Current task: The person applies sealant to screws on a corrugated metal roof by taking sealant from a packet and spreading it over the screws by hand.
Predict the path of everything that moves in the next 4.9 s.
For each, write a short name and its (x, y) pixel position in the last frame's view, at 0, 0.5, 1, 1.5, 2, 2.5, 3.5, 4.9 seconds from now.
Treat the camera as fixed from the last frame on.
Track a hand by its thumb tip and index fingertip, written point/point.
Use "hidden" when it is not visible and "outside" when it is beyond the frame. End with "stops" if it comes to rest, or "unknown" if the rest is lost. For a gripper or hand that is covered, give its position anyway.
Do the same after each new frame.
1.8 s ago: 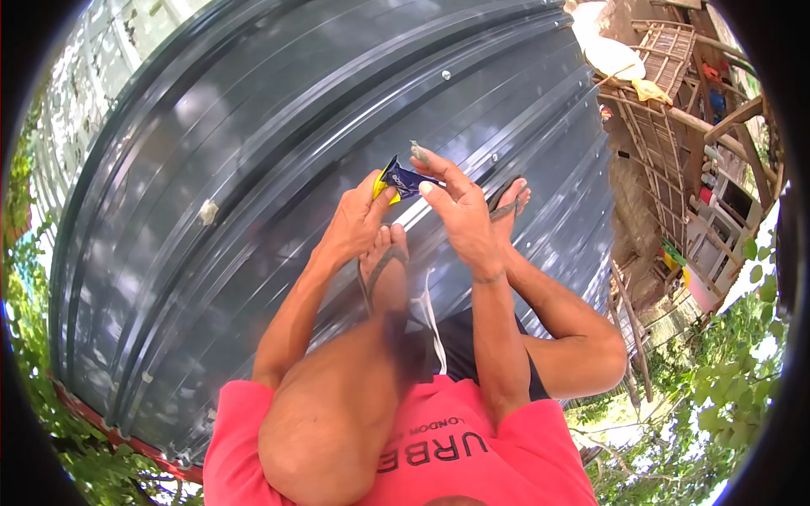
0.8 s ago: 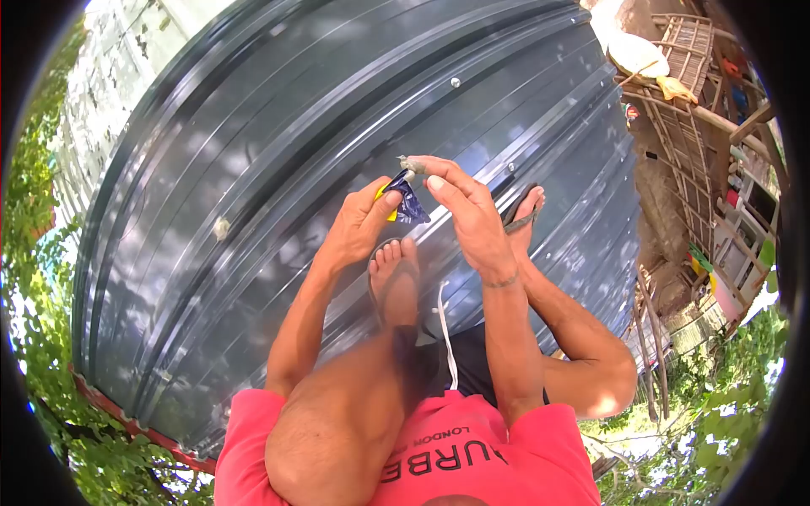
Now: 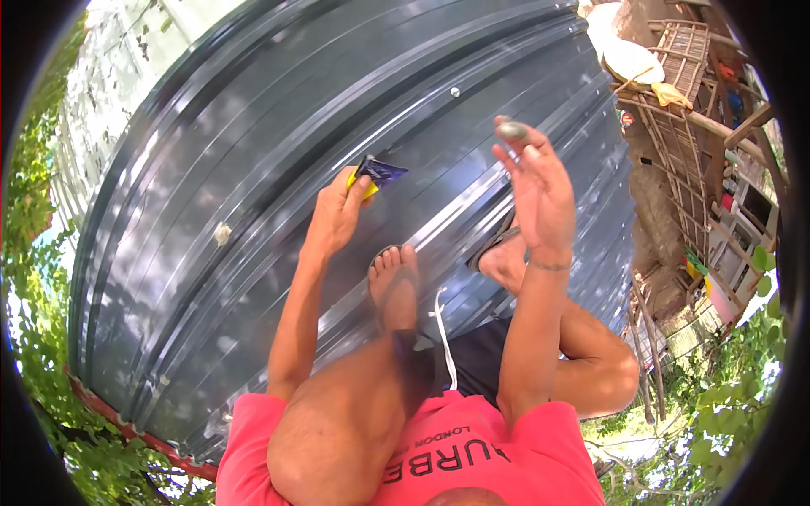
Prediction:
blue and yellow sealant packet: (368, 178) (338, 168) stops
left hand: (366, 174)/(369, 182) (330, 153)/(346, 156) (329, 152)/(345, 156) (330, 153)/(342, 162) stops
right hand: (532, 149)/(508, 130) (472, 102)/(459, 81) (469, 113)/(461, 85) (464, 128)/(459, 92) (469, 107)/(465, 81) (468, 110)/(455, 84) (439, 134)/(451, 99) (465, 120)/(463, 86)

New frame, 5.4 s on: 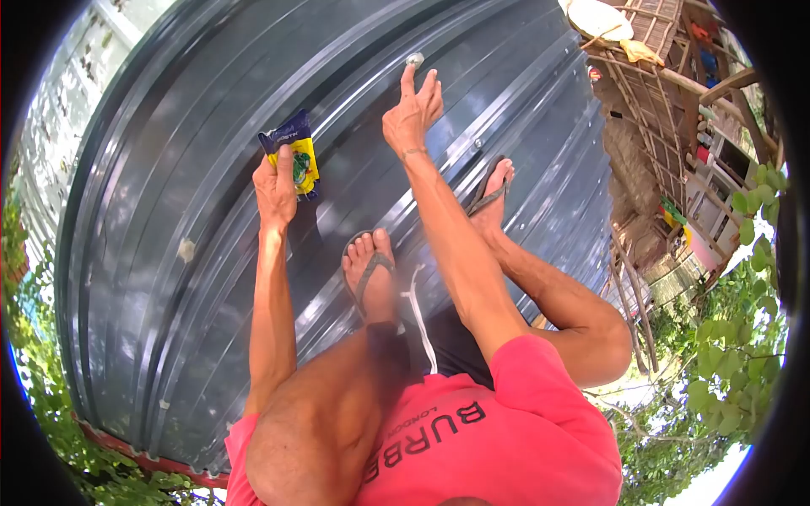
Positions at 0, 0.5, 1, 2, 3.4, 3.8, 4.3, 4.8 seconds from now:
blue and yellow sealant packet: (295, 154) (296, 155) (295, 154) (295, 156) (294, 152) (354, 150) (522, 243) (526, 299)
left hand: (284, 145)/(296, 150) (285, 147)/(295, 151) (284, 147)/(296, 150) (285, 147)/(296, 152) (283, 141)/(299, 144) (365, 144)/(368, 142) (516, 259)/(510, 253) (540, 314)/(510, 295)
right hand: (400, 107)/(413, 66) (409, 104)/(415, 62) (416, 87)/(411, 57) (408, 109)/(407, 68) (664, 162)/(691, 151) (675, 187)/(687, 141) (606, 237)/(612, 184) (584, 292)/(576, 267)

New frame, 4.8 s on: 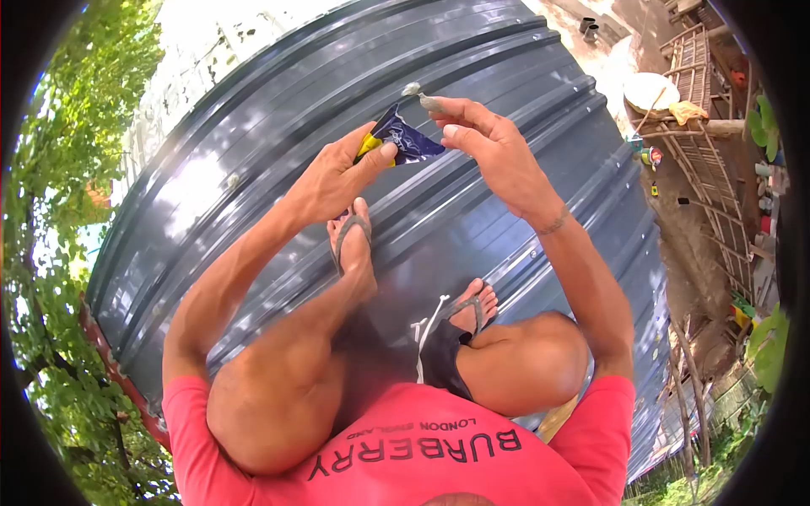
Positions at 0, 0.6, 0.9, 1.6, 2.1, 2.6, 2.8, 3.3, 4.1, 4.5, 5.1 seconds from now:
blue and yellow sealant packet: (385, 142) (368, 155) (364, 152) (397, 146) (432, 182) stops
left hand: (393, 148)/(387, 157) (369, 147)/(369, 158) (364, 146)/(363, 156) (398, 141)/(397, 154) (432, 175)/(431, 182) (425, 174)/(426, 187) stops
right hand: (448, 132)/(427, 108) (413, 140)/(385, 130) (402, 130)/(376, 127) (508, 146)/(499, 132) (484, 160)/(472, 146) (485, 175)/(475, 154) (486, 170)/(478, 152) (481, 159)/(467, 146) (476, 186)/(473, 156) (477, 173)/(470, 145) (484, 176)/(475, 151)

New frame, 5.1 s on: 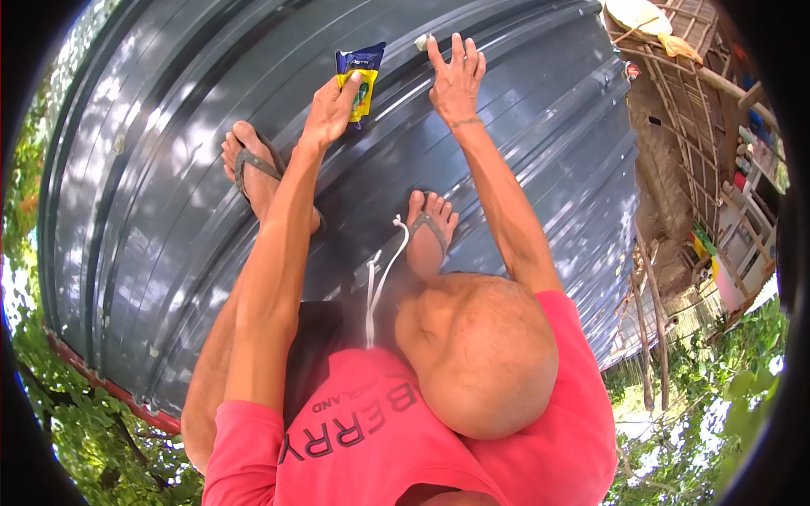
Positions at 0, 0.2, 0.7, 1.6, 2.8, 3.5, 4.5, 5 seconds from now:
blue and yellow sealant packet: (359, 83) (359, 82) (357, 84) (444, 160) (485, 187) (486, 195) (461, 166) (469, 179)
left hand: (357, 74)/(360, 87) (358, 74)/(362, 88) (358, 75)/(361, 88) (448, 158)/(442, 164) (483, 189)/(470, 190) (492, 186)/(474, 191) (460, 168)/(451, 166) (468, 180)/(462, 174)
right hand: (442, 72)/(431, 41) (431, 85)/(426, 49) (446, 74)/(434, 45) (515, 203)/(513, 175) (525, 206)/(527, 182) (523, 193)/(505, 179) (528, 191)/(526, 176) (511, 190)/(509, 169)

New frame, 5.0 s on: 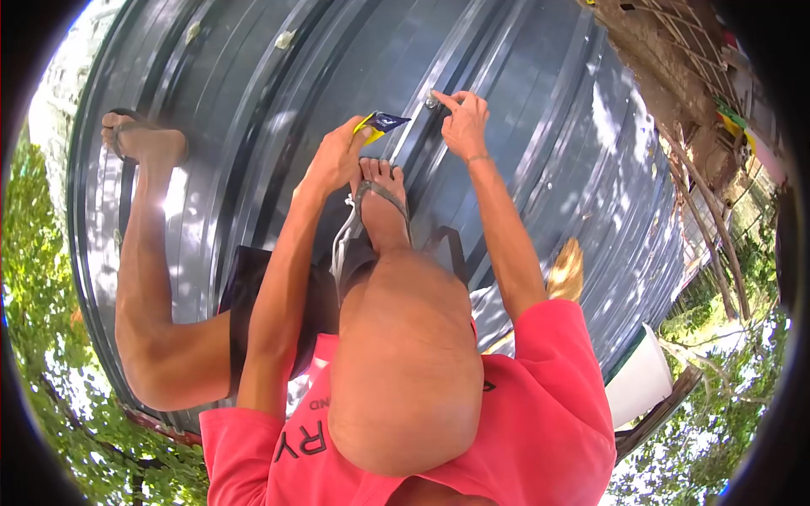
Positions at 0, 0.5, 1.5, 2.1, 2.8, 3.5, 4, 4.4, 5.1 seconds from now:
right hand: (452, 118)/(436, 98) (448, 136)/(440, 109) (453, 124)/(439, 99) (440, 119)/(430, 94) (442, 125)/(425, 98) (436, 142)/(428, 111) (435, 135)/(426, 107) (442, 137)/(427, 109) (442, 144)/(435, 111)

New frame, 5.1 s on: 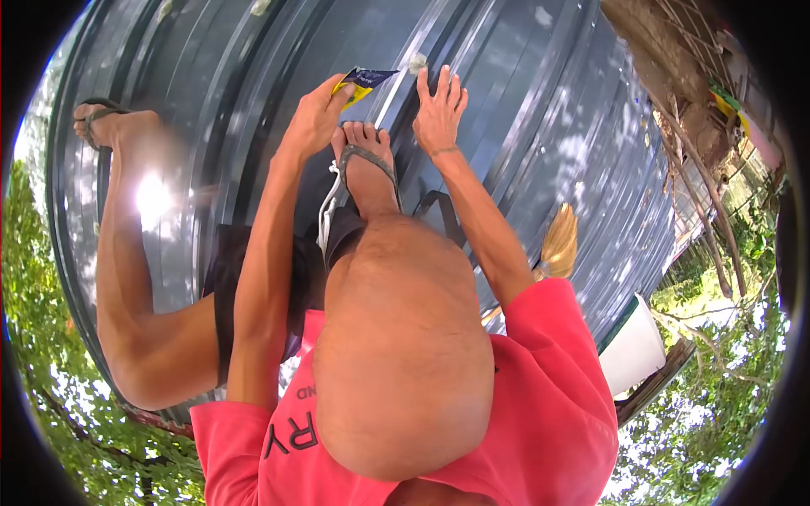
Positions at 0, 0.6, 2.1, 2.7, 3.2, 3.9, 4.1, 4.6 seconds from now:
blue and yellow sealant packet: (357, 85) (353, 85) (353, 85) hidden hidden (185, 176) (188, 160) (199, 153)
right hand: (430, 106)/(423, 71) (452, 80)/(444, 46) (435, 105)/(425, 71) (574, 99)/(610, 106) (484, 172)/(520, 170) (533, 16)/(587, 14) unknown

